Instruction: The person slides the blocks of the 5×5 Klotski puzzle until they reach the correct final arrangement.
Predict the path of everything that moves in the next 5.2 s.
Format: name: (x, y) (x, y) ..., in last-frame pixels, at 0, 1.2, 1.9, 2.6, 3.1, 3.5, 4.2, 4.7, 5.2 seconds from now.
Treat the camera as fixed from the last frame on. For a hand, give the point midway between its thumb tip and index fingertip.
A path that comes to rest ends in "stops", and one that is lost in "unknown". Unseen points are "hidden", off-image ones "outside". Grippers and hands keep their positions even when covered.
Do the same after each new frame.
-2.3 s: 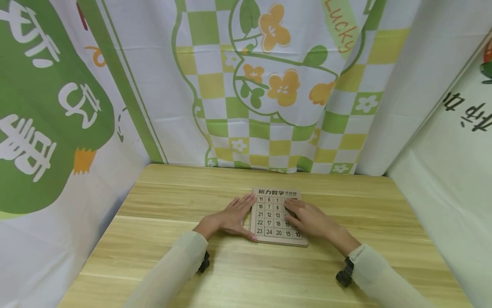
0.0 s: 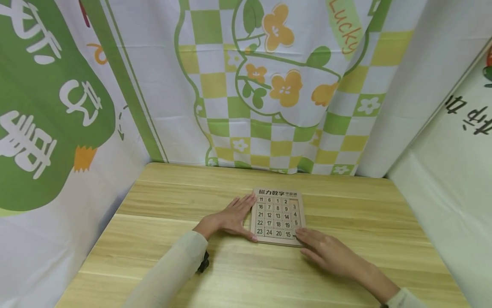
right hand: (300, 240) (281, 241) (266, 242) (279, 243) (277, 238) (273, 222) (266, 208) (264, 215) (265, 217)

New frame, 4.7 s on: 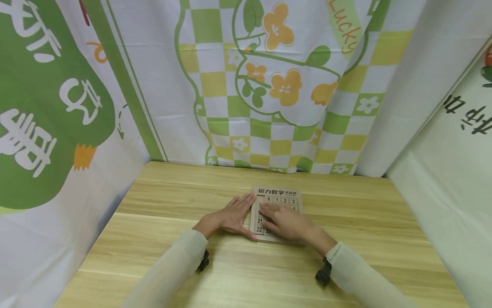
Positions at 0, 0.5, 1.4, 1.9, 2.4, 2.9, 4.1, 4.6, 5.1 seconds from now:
right hand: (264, 214) (265, 216) (291, 209) (295, 208) (287, 208) (287, 209) (299, 237) (300, 237) (298, 231)

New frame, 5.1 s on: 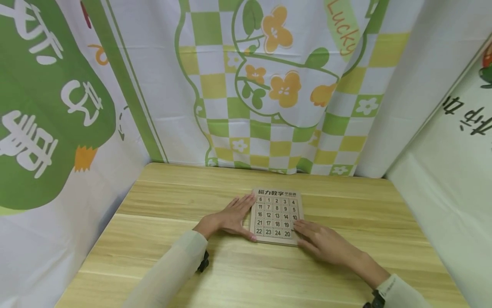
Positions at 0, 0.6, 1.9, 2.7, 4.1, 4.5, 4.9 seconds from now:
right hand: (298, 232) (289, 232) (269, 241) (275, 239) (263, 209) (262, 216) (263, 217)

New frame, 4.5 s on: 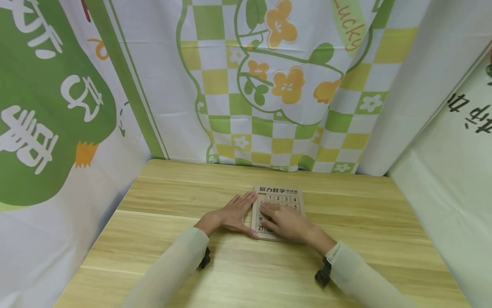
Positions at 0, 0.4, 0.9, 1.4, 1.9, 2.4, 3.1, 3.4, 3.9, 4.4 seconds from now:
right hand: (264, 213) (264, 214) (274, 214) (290, 210) (297, 207) (290, 206) (293, 208) (298, 213) (301, 230) (301, 240)

